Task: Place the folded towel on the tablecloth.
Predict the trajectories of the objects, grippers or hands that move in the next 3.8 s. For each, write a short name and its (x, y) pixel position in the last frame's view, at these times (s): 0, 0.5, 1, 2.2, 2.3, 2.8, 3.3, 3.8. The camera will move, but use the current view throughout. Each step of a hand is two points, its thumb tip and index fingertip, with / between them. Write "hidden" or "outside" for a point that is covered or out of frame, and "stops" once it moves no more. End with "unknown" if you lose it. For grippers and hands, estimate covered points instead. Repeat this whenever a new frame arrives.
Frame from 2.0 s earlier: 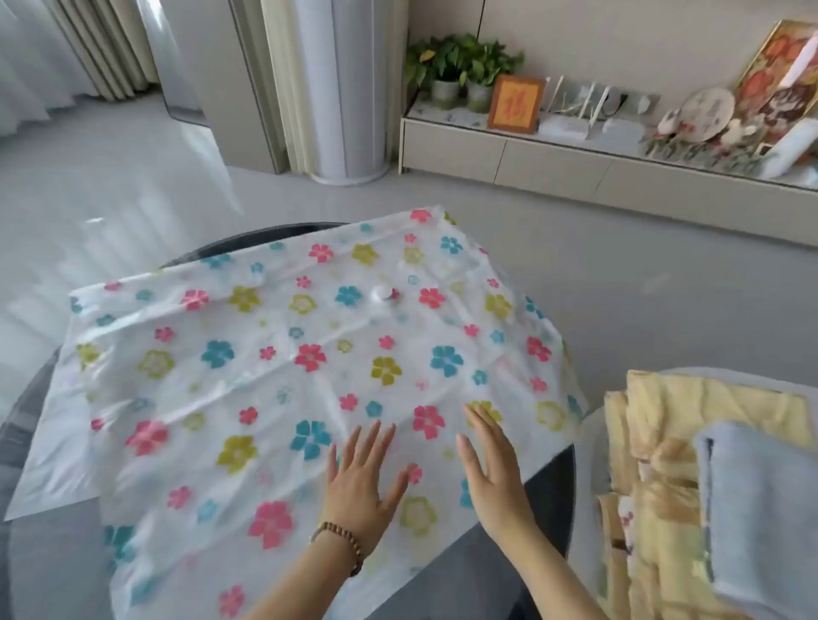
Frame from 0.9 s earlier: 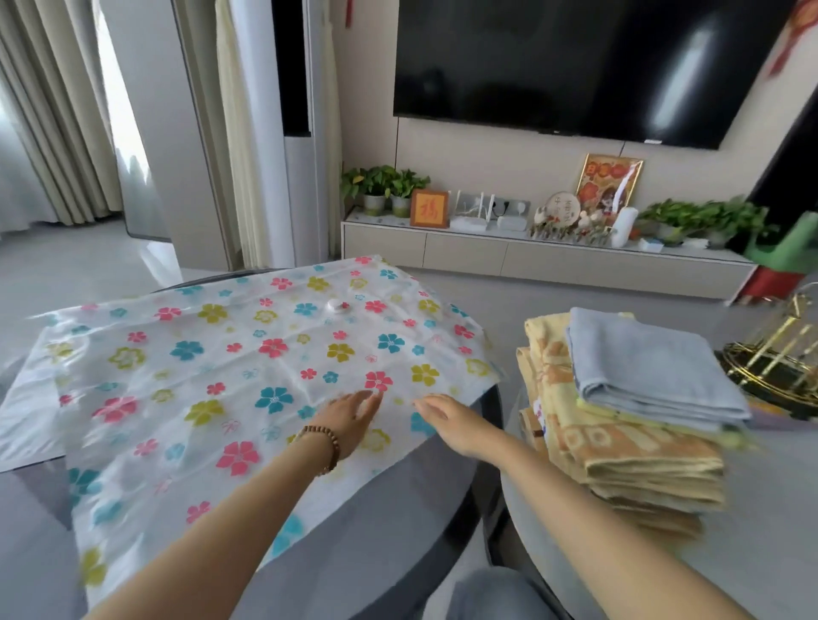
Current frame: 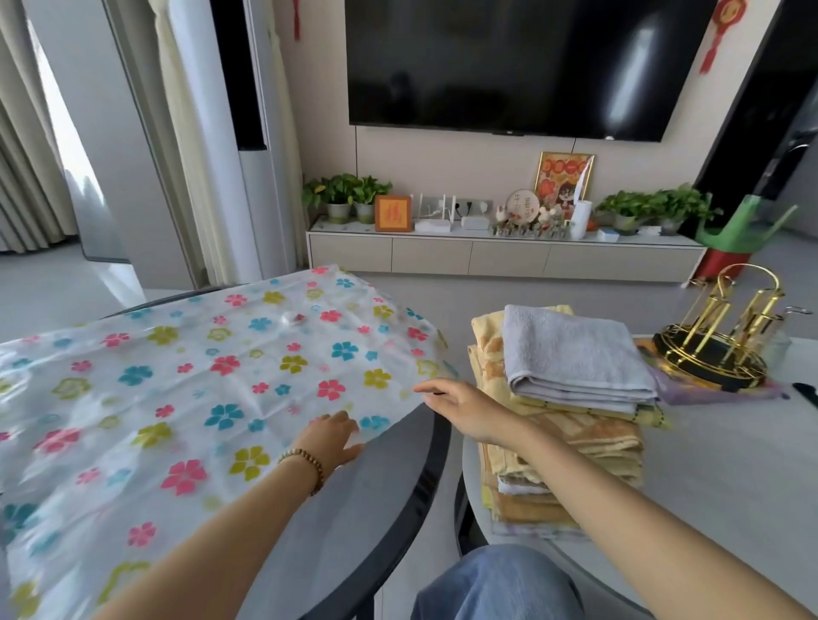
floral plastic storage bag: (204, 396) (210, 407) (208, 415) (230, 401) (213, 406) (182, 437) (185, 445) (217, 426)
gray folded towel: (575, 354) (575, 354) (575, 354) (582, 354) (559, 349) (334, 429) (310, 409) (362, 348)
left hand: (360, 439)/(352, 427) (361, 420)/(356, 432) (346, 288)/(339, 315) (376, 336)/(371, 346) (356, 333)/(350, 346) (300, 326)/(307, 343) (279, 307)/(293, 328) (330, 295)/(339, 316)
right hand: (423, 393)/(410, 387) (376, 395)/(383, 410) (398, 354)/(384, 367) (550, 314)/(544, 312) (535, 303)/(527, 303) (324, 364)/(330, 390) (314, 381)/(326, 397) (355, 379)/(354, 363)

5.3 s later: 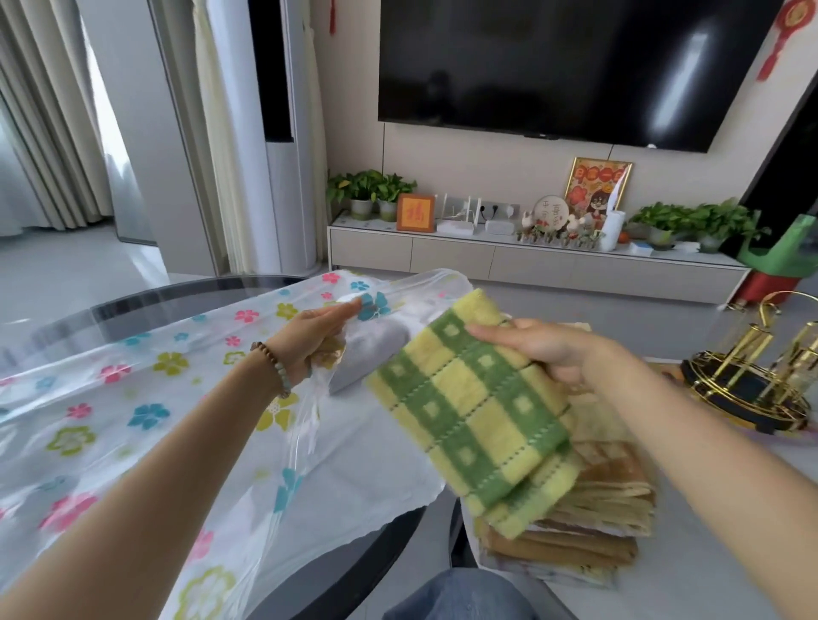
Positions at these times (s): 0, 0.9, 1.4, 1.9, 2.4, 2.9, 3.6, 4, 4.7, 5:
floral plastic storage bag: (224, 422) (223, 420) (238, 423) (208, 425) (188, 414) (226, 427) (216, 428) (200, 424) (202, 383) (222, 401)
green and yellow checked towel: (476, 409) (371, 397) (371, 397) (371, 397) (371, 397) (371, 397) (371, 397) (371, 397) hidden hidden
yellow towel with orange band: (601, 447) (601, 447) (559, 436) (485, 419) (371, 343) stops
yellow towel with orange lettering: hidden (571, 499) (571, 499) (571, 499) (571, 499) (571, 499) (440, 427) (368, 421) (352, 361) (345, 367)
left hand: (359, 302)/(369, 316) (375, 331)/(367, 367) (378, 340)/(372, 364) (335, 295)/(346, 310) (318, 287)/(329, 304) (368, 335)/(376, 348) (347, 319)/(355, 333) (327, 314)/(342, 333) (317, 289)/(324, 311) (350, 326)/(344, 356)
right hand: (465, 335)/(462, 351) (475, 389)/(458, 385) (531, 409)/(542, 374) (475, 377)/(468, 380) (366, 362)/(371, 367) (516, 415)/(516, 390) (434, 369)/(439, 362) (325, 484)/(316, 421) (309, 406)/(306, 363) (444, 429)/(433, 419)

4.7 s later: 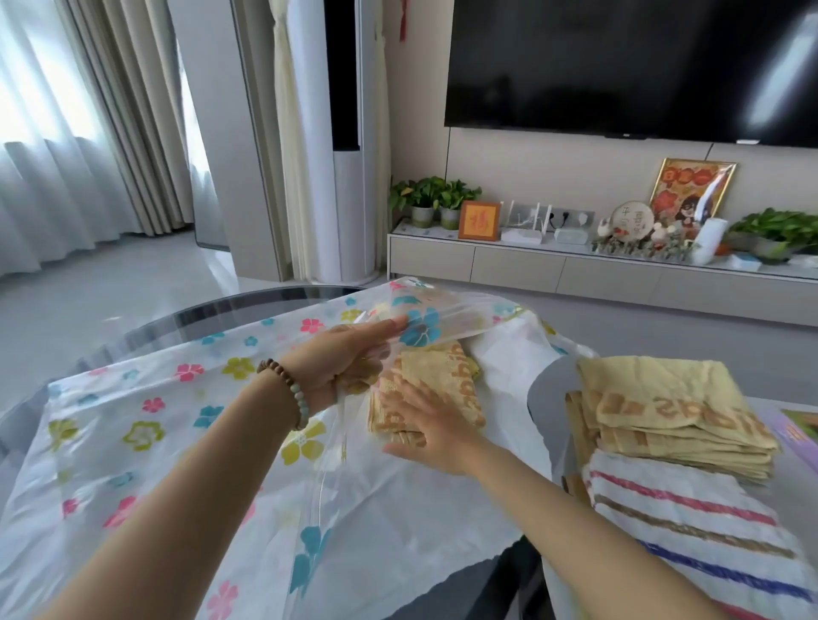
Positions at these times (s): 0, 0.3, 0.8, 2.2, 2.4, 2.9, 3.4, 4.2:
floral plastic storage bag: (281, 428) (302, 452) (311, 467) (243, 494) (240, 471) (239, 438) (274, 467) (269, 463)
white towel with red, blue and brown stripes: (697, 537) (697, 537) (709, 564) (353, 519) (318, 456) (323, 433) stops
brown folded towel: outside outside outside outside outside outside outside (672, 594)
left hand: (412, 321)/(417, 346) (448, 365)/(440, 403) (460, 382)/(448, 397) (348, 381)/(352, 383) (322, 348)/(354, 358) (347, 348)/(370, 360) (406, 405)/(400, 418) (367, 344)/(390, 359)
right hand: (383, 443)/(380, 392) (564, 505)/(541, 483) outside/(620, 527) (327, 612)/(306, 541) (272, 503)/(280, 457) (320, 495)/(309, 452) (658, 527)/(683, 499) (698, 547)/(628, 449)

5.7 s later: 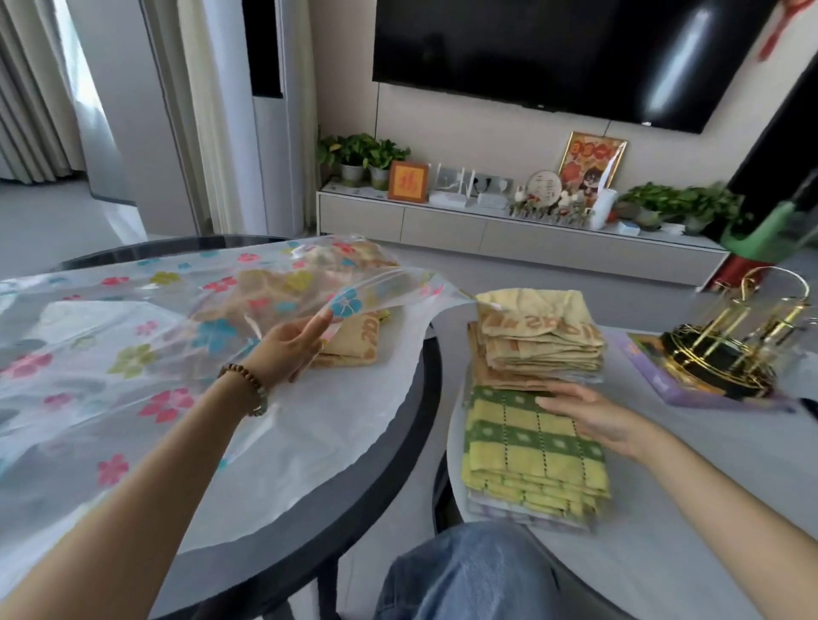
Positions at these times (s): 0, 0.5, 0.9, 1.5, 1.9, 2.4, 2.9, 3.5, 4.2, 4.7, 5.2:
floral plastic storage bag: (204, 364) (214, 375) (187, 368) (173, 328) (165, 348) (209, 363) (207, 372) (166, 363) (143, 343) (143, 349) (146, 337)
green and yellow checked towel: (533, 447) (536, 448) (515, 396) (294, 276) (282, 274) stops
white towel with pastel stripes: (524, 514) (524, 514) (524, 514) (524, 514) (524, 514) (524, 514) (524, 454) (345, 418) (206, 365) (233, 349) (208, 333)
left hand: (328, 306)/(342, 313) (334, 308)/(350, 321) (290, 239)/(315, 262) (244, 200)/(275, 225) (267, 231)/(293, 254) (344, 306)/(348, 324) (345, 335)/(346, 328) (216, 254)/(227, 277) (177, 216)/(199, 227) (182, 235)/(200, 240) (170, 223)/(177, 238)
right hand: (532, 403)/(538, 390) (546, 424)/(549, 433) (527, 367)/(508, 356) (290, 255)/(284, 264) (324, 317)/(326, 308) (522, 421)/(550, 415) (523, 434)/(521, 440) (361, 374)/(347, 384) (219, 371)/(239, 303) (206, 387)/(205, 337) (210, 382)/(199, 348)

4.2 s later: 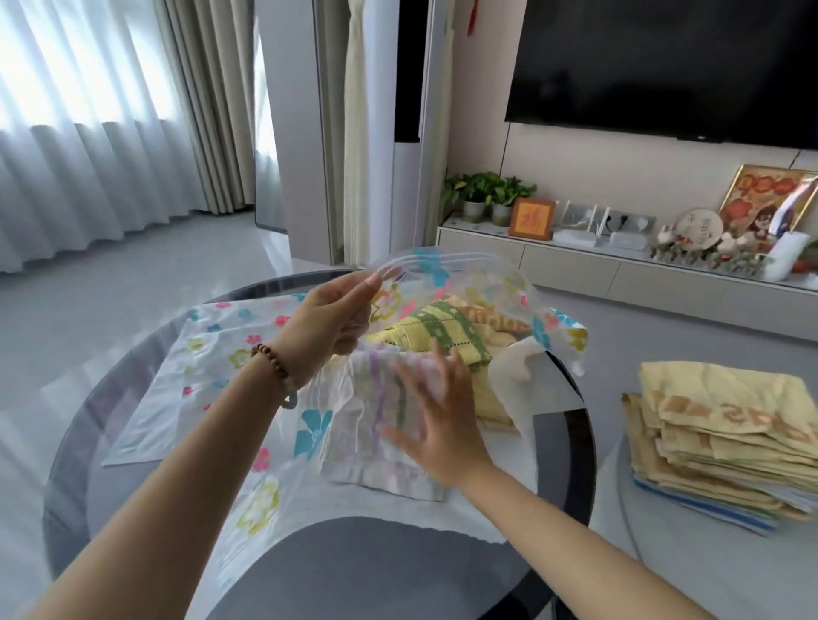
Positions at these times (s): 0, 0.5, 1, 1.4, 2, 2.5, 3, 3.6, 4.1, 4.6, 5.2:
floral plastic storage bag: (339, 396) (337, 401) (333, 385) (338, 386) (363, 398) (401, 395) (377, 394) (350, 397) (380, 402) (399, 392) (396, 396)
white towel with pastel stripes: (383, 422) (385, 393) (365, 373) (370, 367) hidden hidden hidden hidden hidden hidden hidden
yellow towel with orange lettering: (729, 403) (729, 403) (729, 403) (729, 403) (729, 403) (716, 394) (778, 378) (434, 400) (479, 421) stops
yellow towel with lettered orange band: hidden hidden hidden hidden hidden hidden outside outside outside (753, 422) (777, 411)
left hand: (379, 276)/(398, 289) (379, 293)/(396, 300) (366, 279)/(367, 292) (368, 294)/(364, 309) (453, 322)/(451, 332) (489, 315)/(484, 330) (477, 312)/(469, 331) (448, 297)/(451, 311) (486, 315)/(495, 331) (507, 318)/(512, 330) (503, 319)/(507, 335)
right hand: (379, 419)/(402, 353) (353, 424)/(354, 372) (357, 420)/(349, 383) (348, 395)/(350, 373) (672, 431)/(671, 408) (753, 394)/(807, 407) (768, 339)/(764, 324) (473, 376)/(484, 372) (710, 376)/(690, 366) (731, 405)/(795, 403) (760, 358)/(769, 365)

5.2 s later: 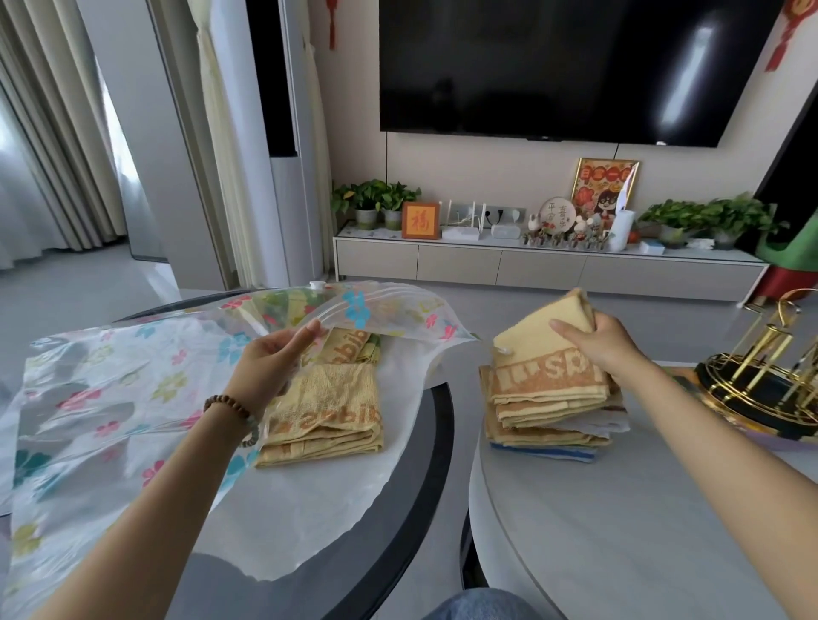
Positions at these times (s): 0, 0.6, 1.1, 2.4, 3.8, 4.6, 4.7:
floral plastic storage bag: (211, 415) (183, 412) (202, 412) (212, 414) (184, 411) (205, 412) (223, 409)
yellow towel with lettered orange band: (547, 360) (309, 413) (330, 385) (330, 385) hidden hidden hidden
white towel with red, blue and brown stripes: (594, 422) (594, 422) (594, 422) (559, 383) (320, 379) (350, 366) (350, 366)
left hand: (314, 322)/(329, 336) (278, 294)/(299, 304) (318, 319)/(328, 334) (358, 335)/(338, 336) (301, 292)/(311, 300) (336, 324)/(341, 330) (345, 333)/(349, 335)
right hand: (550, 319)/(560, 323) (329, 352)/(328, 359) (424, 372)/(414, 370) (577, 354)/(592, 353) (287, 464)/(271, 410) (431, 399)/(420, 385) (501, 385)/(495, 373)

